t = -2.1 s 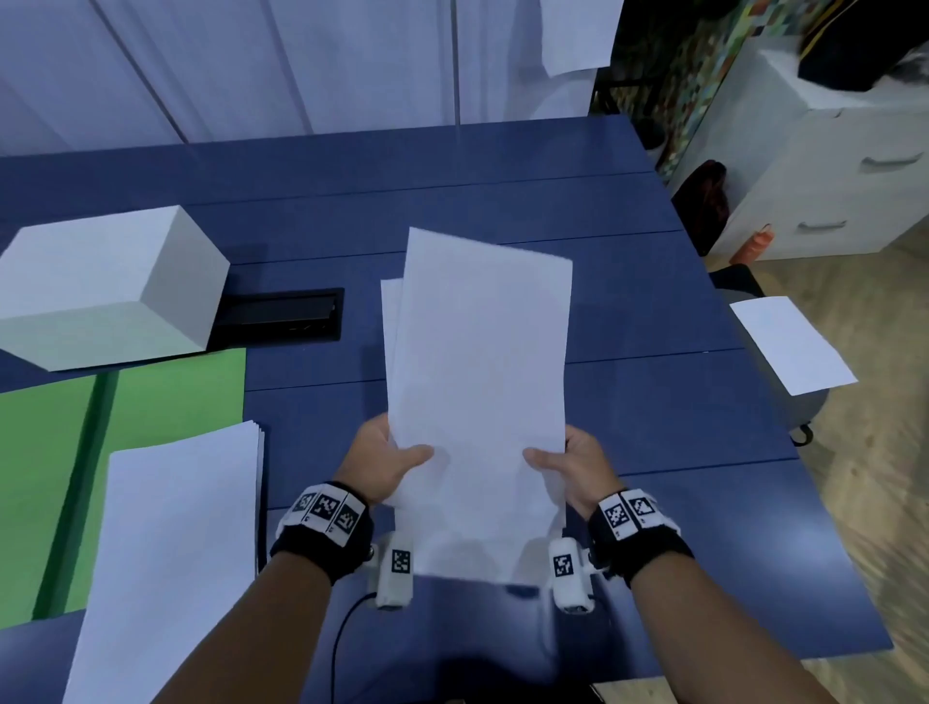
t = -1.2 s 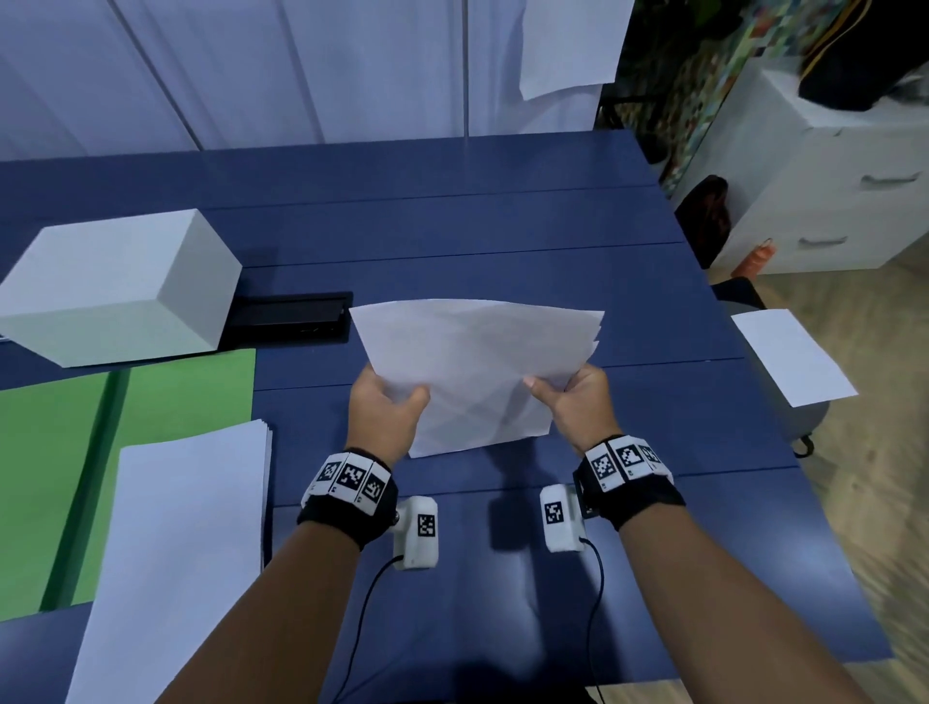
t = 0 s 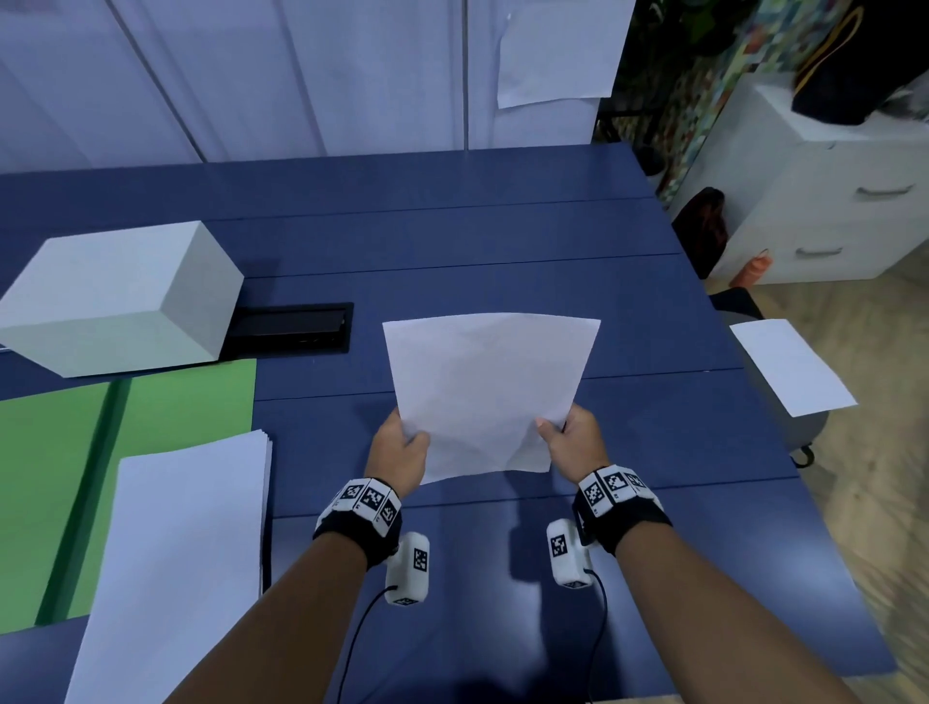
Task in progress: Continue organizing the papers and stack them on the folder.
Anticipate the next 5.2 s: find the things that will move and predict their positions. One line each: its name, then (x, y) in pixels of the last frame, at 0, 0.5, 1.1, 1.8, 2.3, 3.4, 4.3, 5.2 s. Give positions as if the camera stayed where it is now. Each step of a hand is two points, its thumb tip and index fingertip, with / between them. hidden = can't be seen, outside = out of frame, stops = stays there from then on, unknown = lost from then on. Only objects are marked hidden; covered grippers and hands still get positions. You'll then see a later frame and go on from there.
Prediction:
thin bunch of white sheets: (488, 392) (495, 424) (504, 397) (599, 373) (482, 411) (482, 391) (404, 421) hidden
left hand: (422, 435)/(431, 415) (421, 444)/(427, 443) (431, 456)/(441, 433) (382, 415)/(403, 400) (405, 394)/(406, 408) (415, 409)/(410, 425) (322, 435)/(319, 453) (142, 589)/(93, 586)
right hand: (540, 421)/(534, 410) (545, 417)/(549, 417) (572, 378)/(584, 373) (636, 410)/(634, 403) (531, 439)/(528, 428) (531, 421)/(527, 407) (468, 436)/(467, 443) (263, 562)/(276, 556)

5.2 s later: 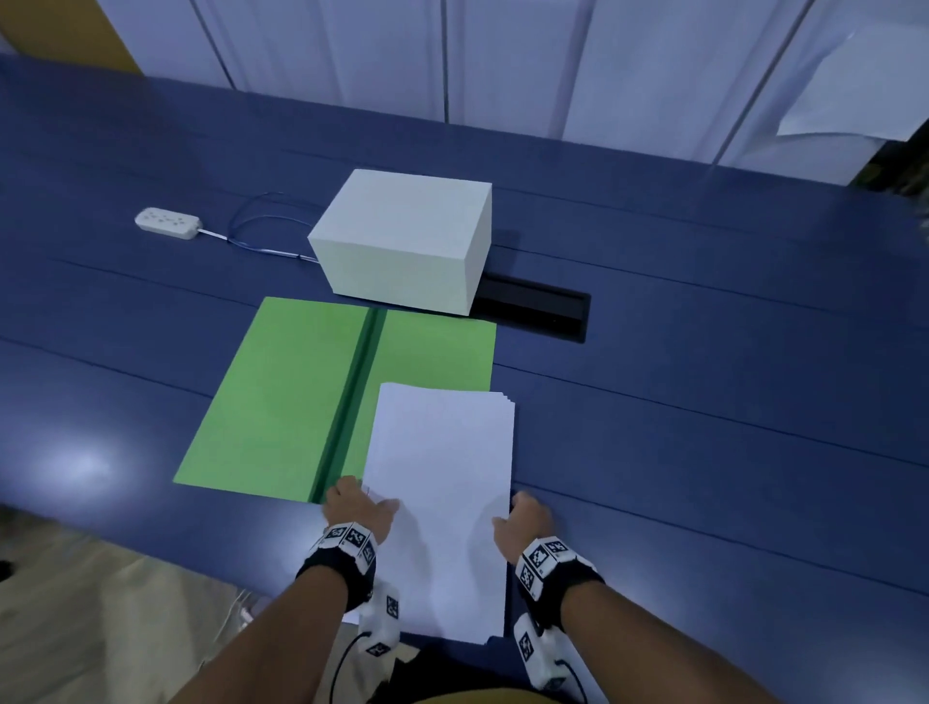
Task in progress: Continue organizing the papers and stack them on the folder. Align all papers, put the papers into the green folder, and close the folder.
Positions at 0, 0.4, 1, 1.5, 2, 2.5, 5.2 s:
thick stack of white paper: (438, 501) (435, 500) (437, 503) (460, 502) (550, 492) (573, 536) (698, 481)
left hand: (395, 502)/(351, 484) (399, 504)/(362, 503) (406, 492)/(382, 495) (452, 489)/(454, 454) (505, 480)/(507, 442) (416, 493)/(359, 480) (605, 471)/(613, 442)
right hand: (499, 518)/(509, 516) (489, 517)/(508, 508) (486, 520)/(502, 517) (500, 493)/(496, 518) (590, 518)/(573, 489) (602, 504)/(601, 481) (745, 520)/(760, 504)

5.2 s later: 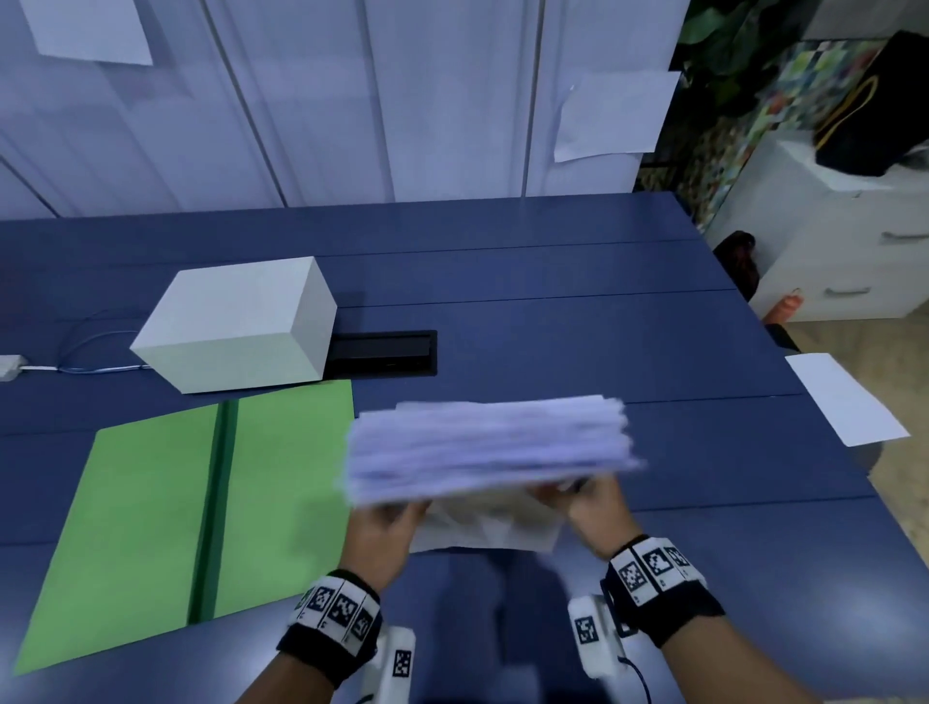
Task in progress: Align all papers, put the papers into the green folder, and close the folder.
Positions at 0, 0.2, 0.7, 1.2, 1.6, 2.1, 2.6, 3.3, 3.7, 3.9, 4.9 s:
thick stack of white paper: (488, 472) (483, 494) (480, 490) (489, 479) (488, 492) (495, 481) (492, 510) (469, 508) (494, 531) (498, 530) (510, 508)
left hand: (421, 489)/(419, 460) (436, 503)/(415, 472) (432, 517)/(413, 490) (425, 509)/(423, 497) (437, 524)/(425, 514) (423, 520)/(425, 508) (438, 550)/(409, 574) (442, 485)/(424, 428) (430, 501)/(427, 484) (422, 501)/(420, 487) (414, 538)/(407, 533)
right hand: (531, 493)/(551, 474) (523, 506)/(529, 489) (523, 513)/(529, 494) (536, 501)/(545, 477) (525, 514)/(531, 495) (535, 504)/(539, 490) (534, 528)/(538, 510) (538, 501)/(547, 496) (601, 530)/(611, 516) (598, 552)/(589, 517) (589, 528)/(593, 512)

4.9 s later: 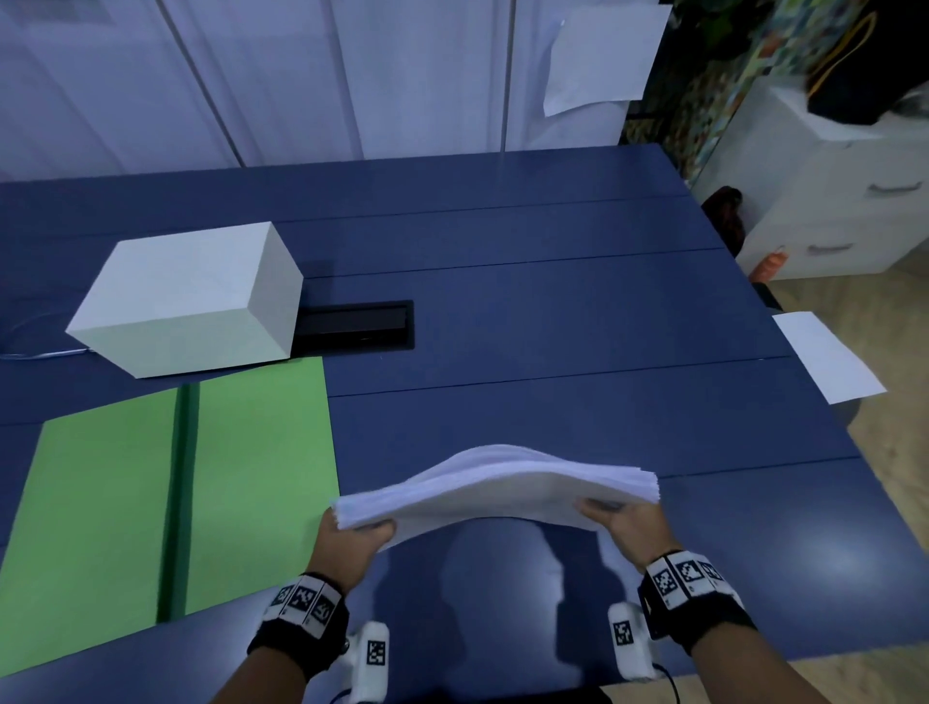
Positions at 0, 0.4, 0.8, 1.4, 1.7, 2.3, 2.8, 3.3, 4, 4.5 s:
thick stack of white paper: (493, 489) (495, 537) (493, 535) (491, 512) (467, 495) (445, 527) (492, 511) (492, 472) (493, 472) (365, 522)
left hand: (393, 526)/(385, 521) (380, 541)/(388, 536) (389, 545)/(390, 532) (378, 518)/(384, 515) (355, 469)/(364, 461) (412, 421)/(418, 421) (397, 481)/(403, 487) (427, 447)/(420, 440) (423, 474)/(419, 479) (295, 521)/(288, 540)
right hand: (576, 506)/(580, 489) (592, 524)/(582, 509) (591, 525)/(579, 510) (590, 519)/(578, 499) (579, 510)/(580, 496) (477, 524)/(470, 509) (538, 510)/(527, 491) (527, 485)/(531, 465) (536, 493)/(542, 488) (407, 477)/(401, 473)

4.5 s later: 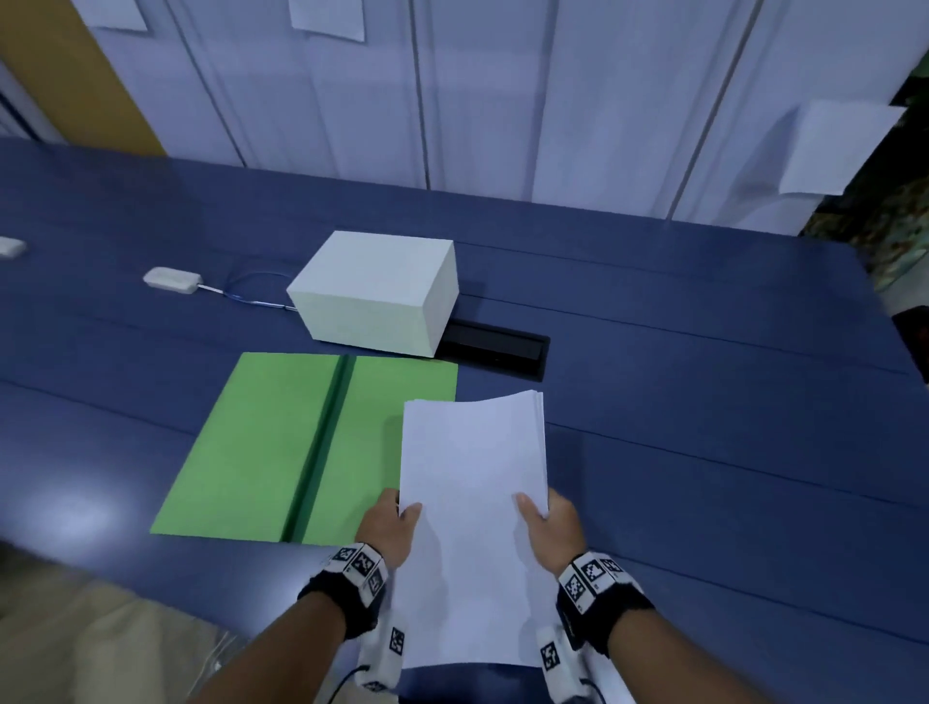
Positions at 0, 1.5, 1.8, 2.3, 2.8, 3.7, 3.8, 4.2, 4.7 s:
thick stack of white paper: (472, 523) (381, 444) (381, 444) (380, 442) (380, 444) hidden hidden hidden hidden
green folder: (319, 443) (319, 443) (319, 443) (319, 443) (327, 456) (380, 448) (385, 447) (385, 453) (387, 473)
left hand: (415, 498)/(404, 512) (333, 433)/(327, 423) (334, 432)/(324, 415) (336, 428)/(319, 403) (222, 464)/(193, 473) (374, 496)/(374, 473) (375, 504)/(375, 480) (358, 484)/(356, 460) (354, 452)/(332, 459)
right hand: (520, 496)/(514, 491) (426, 426)/(452, 409) (425, 424)/(446, 422) (422, 427)/(454, 403) (372, 488)/(381, 439) (426, 454)/(420, 458) (454, 450)/(448, 442) (422, 471)/(443, 446) (429, 495)/(458, 463)

